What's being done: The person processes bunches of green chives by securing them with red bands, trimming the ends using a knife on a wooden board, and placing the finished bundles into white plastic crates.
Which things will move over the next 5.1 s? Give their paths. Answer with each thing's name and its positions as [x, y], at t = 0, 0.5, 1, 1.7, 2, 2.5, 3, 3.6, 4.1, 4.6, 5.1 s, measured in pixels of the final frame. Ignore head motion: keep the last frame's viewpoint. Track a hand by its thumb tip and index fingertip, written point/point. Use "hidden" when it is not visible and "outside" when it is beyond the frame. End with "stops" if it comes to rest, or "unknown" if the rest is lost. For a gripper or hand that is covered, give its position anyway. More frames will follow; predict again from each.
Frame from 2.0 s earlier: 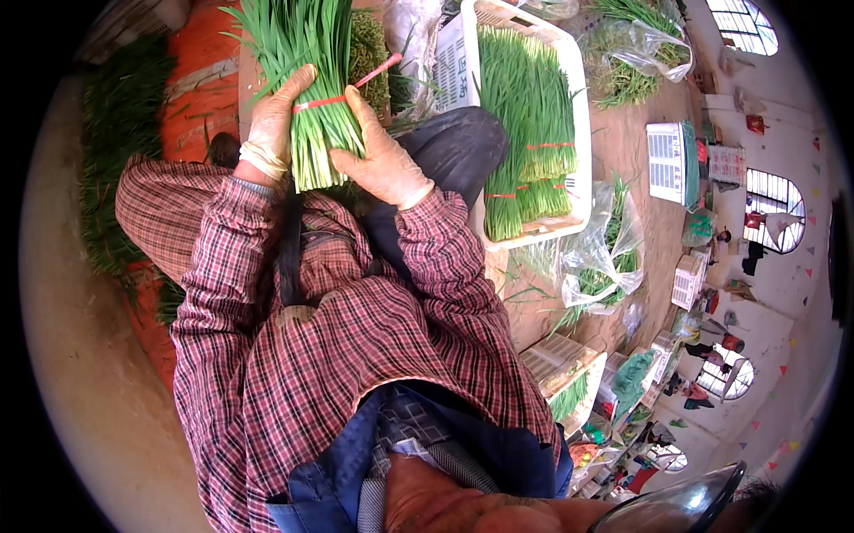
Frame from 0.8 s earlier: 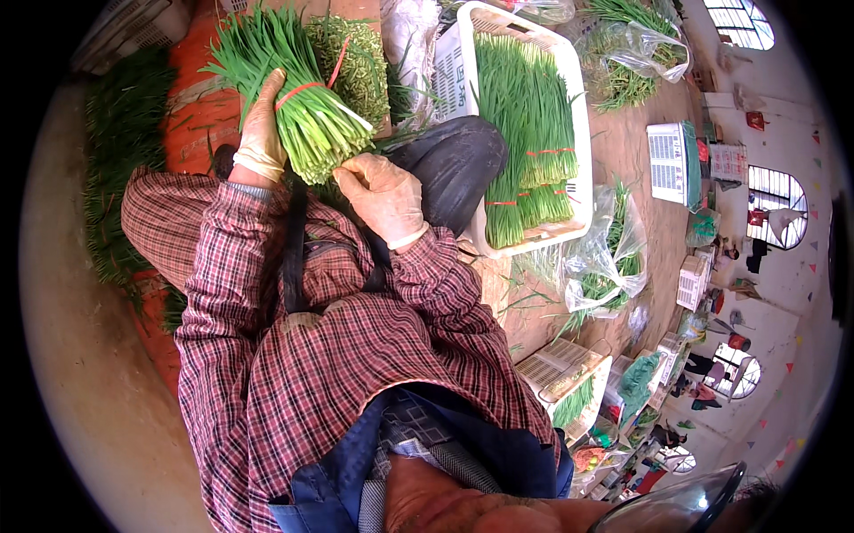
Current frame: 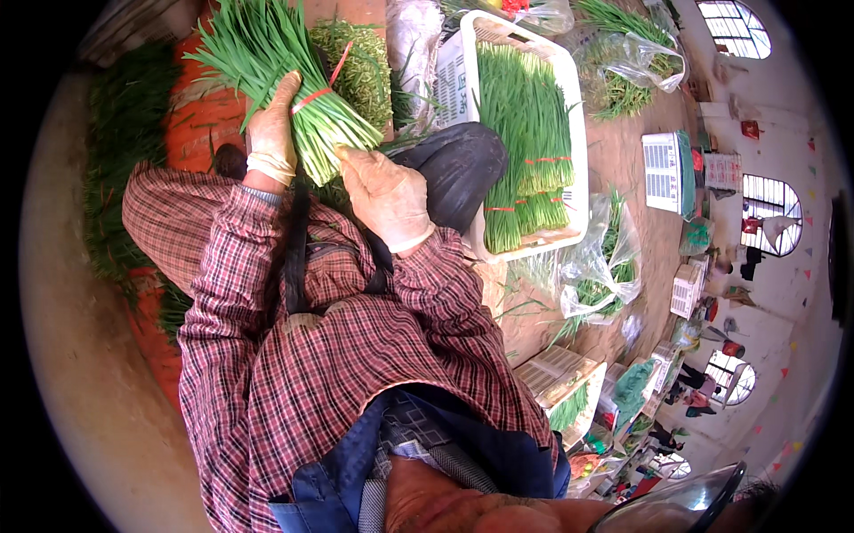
red-banded chive bundle: [290, 83] [291, 78] [285, 76] [273, 84] [346, 53] [573, 116] [525, 164] [518, 148] [518, 125] stops
wooden-handled knife: hidden hidden hidden hidden hidden [302, 70] [302, 70] [302, 70] [302, 70] [302, 70] [310, 91]
left hand: [292, 76]/[297, 79] [298, 78]/[295, 72] [299, 77]/[290, 69] [255, 86]/[279, 82] [311, 61]/[326, 56] [557, 56]/[550, 56] [550, 150]/[565, 139] [488, 184]/[513, 174] [408, 108]/[424, 67] [101, 196]/[103, 186] [104, 217]/[108, 226]
right hand: [349, 171]/[344, 155] [351, 159]/[357, 146] [347, 158]/[357, 155] [369, 147]/[397, 114] [332, 153]/[382, 76] [550, 182]/[590, 151] [496, 219]/[529, 204] [474, 215]/[508, 206] [494, 222]/[519, 206] [356, 129]/[372, 107] [340, 151]/[370, 143]

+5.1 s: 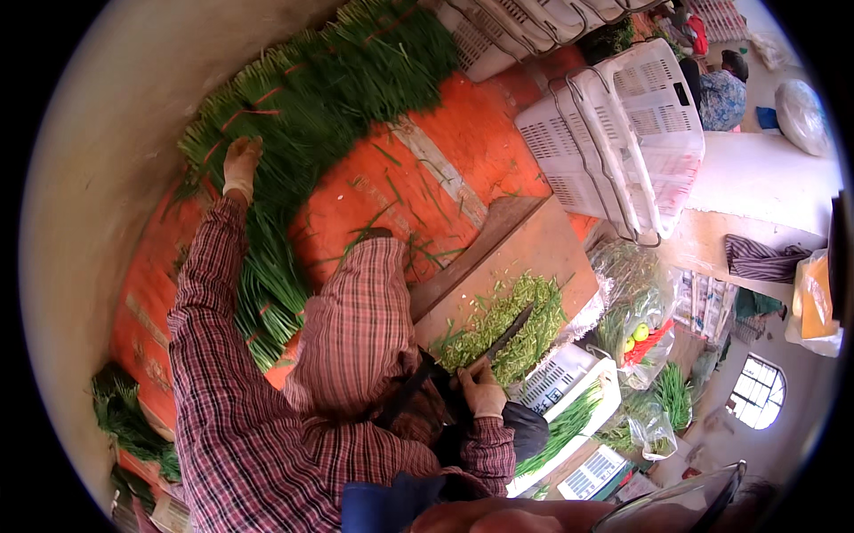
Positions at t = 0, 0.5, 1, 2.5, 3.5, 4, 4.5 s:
red-banded chive bundle: hidden [280, 116] [270, 125] [468, 284] [458, 275] [470, 274] [477, 276]
left hand: [255, 138]/[248, 138] [279, 88]/[247, 114] [265, 91]/[234, 108] [474, 318]/[510, 277] [473, 306]/[498, 277] [475, 295]/[492, 273] [481, 298]/[501, 268]
right hand: [459, 370]/[474, 374] [462, 379]/[472, 388] [458, 379]/[468, 390] [471, 372]/[485, 370] [470, 356]/[472, 358] [466, 338]/[468, 332] [463, 313]/[469, 314]

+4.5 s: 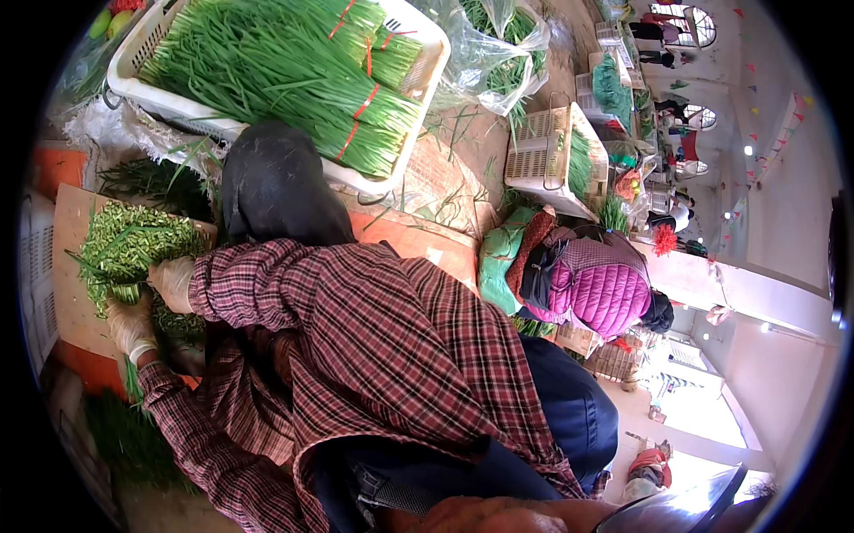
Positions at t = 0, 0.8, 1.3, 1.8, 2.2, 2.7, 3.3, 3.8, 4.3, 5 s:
red-banded chive bundle: [129, 320] [126, 327] [120, 360] [168, 363] [142, 336] [116, 349] [99, 412] [99, 363] [122, 331] [126, 340]
wooden-handled knife: hidden hidden [156, 258] hidden hidden hidden [172, 366] hidden hidden hidden
left hand: [140, 289]/[112, 288] [138, 291]/[100, 279] [111, 367]/[97, 348] [121, 407]/[123, 308] [104, 380]/[90, 328] [130, 355]/[116, 286] [108, 413]/[95, 384] [117, 388]/[96, 356] [137, 365]/[112, 350] [135, 361]/[126, 332]
right hand: [163, 292]/[162, 275] [178, 287]/[179, 270] [186, 279]/[180, 258] [131, 379]/[95, 336] [100, 394]/[44, 317] [74, 367]/[51, 298] [113, 317]/[91, 275] [189, 334]/[112, 304] [149, 358]/[108, 307] [147, 350]/[117, 278]

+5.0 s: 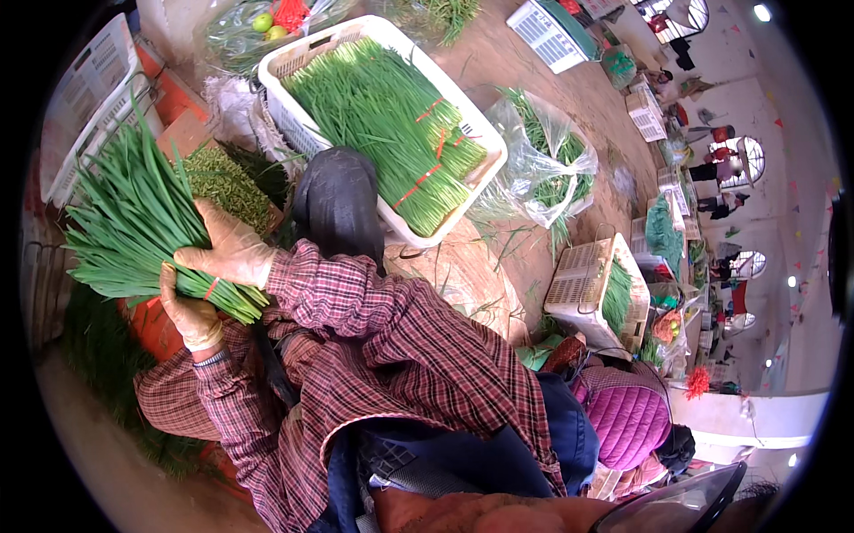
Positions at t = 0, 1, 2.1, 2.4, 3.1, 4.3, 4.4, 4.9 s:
red-banded chive bundle: [167, 247] [185, 240] [191, 239] [194, 245] [213, 230] [172, 269] [174, 267] [183, 274]
left hand: [162, 267]/[168, 247] [180, 260]/[184, 241] [190, 256]/[191, 240] [193, 260]/[192, 242] [213, 241]/[207, 228] [159, 270]/[171, 258] [166, 265]/[178, 256] [170, 278]/[179, 277]
right hand: [182, 259]/[195, 196] [190, 251]/[210, 193] [198, 249]/[216, 195] [200, 248]/[210, 210] [215, 228]/[224, 196] [277, 190]/[286, 157] [360, 156]/[378, 131] [398, 176]/[430, 156]

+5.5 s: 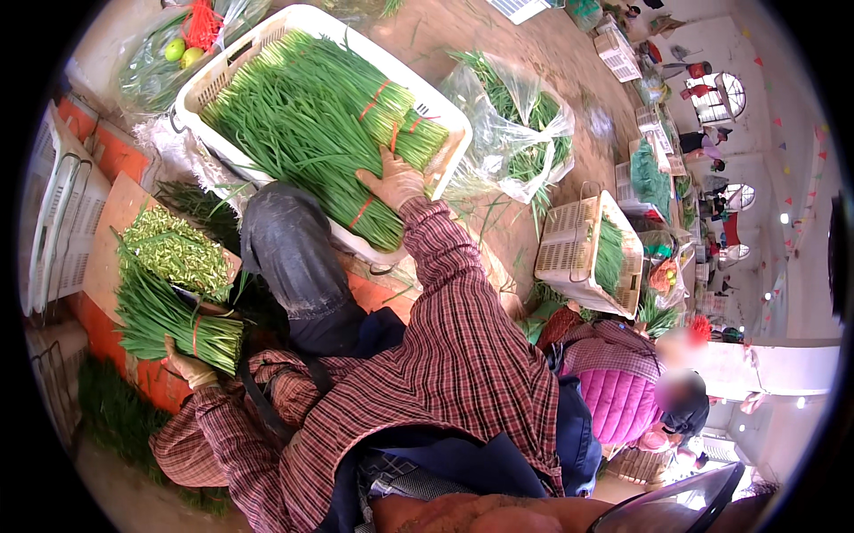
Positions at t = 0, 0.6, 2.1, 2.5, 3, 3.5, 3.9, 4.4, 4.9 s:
red-banded chive bundle: [173, 324] [175, 325] [186, 144] [366, 113] [354, 118] [232, 101] [140, 272] [164, 283] [186, 291]
left hand: [164, 336]/[171, 323] [164, 337]/[172, 324] [180, 143]/[194, 125] [185, 136]/[201, 131] [146, 287]/[156, 277] [198, 206]/[189, 160] [134, 289]/[125, 268] [158, 309]/[145, 288] [161, 308]/[138, 298]
right hand: [359, 174]/[389, 143] [359, 175]/[390, 144] [235, 203]/[261, 96] [400, 160]/[417, 115] [402, 165]/[419, 124] [268, 167]/[302, 73] [128, 262]/[126, 212] [157, 270]/[150, 239] [172, 254]/[168, 227]

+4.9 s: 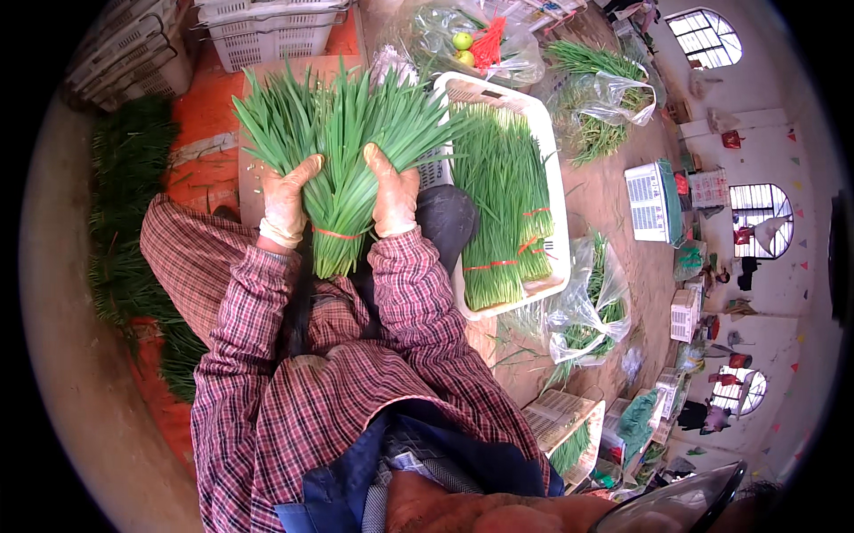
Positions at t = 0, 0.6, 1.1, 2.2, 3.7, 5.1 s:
red-banded chive bundle: [343, 176] [350, 174] [351, 158] [359, 176] [334, 156] [337, 167]
left hand: [318, 159]/[305, 131] [321, 160]/[315, 134] [330, 151]/[333, 136] [338, 162]/[344, 141] [315, 128]/[315, 121] [315, 178]/[340, 165]
right hand: [371, 148]/[381, 131] [387, 149]/[393, 135] [338, 221]/[404, 171] [370, 149]/[363, 120] [335, 215]/[368, 176] [415, 118]/[421, 96]

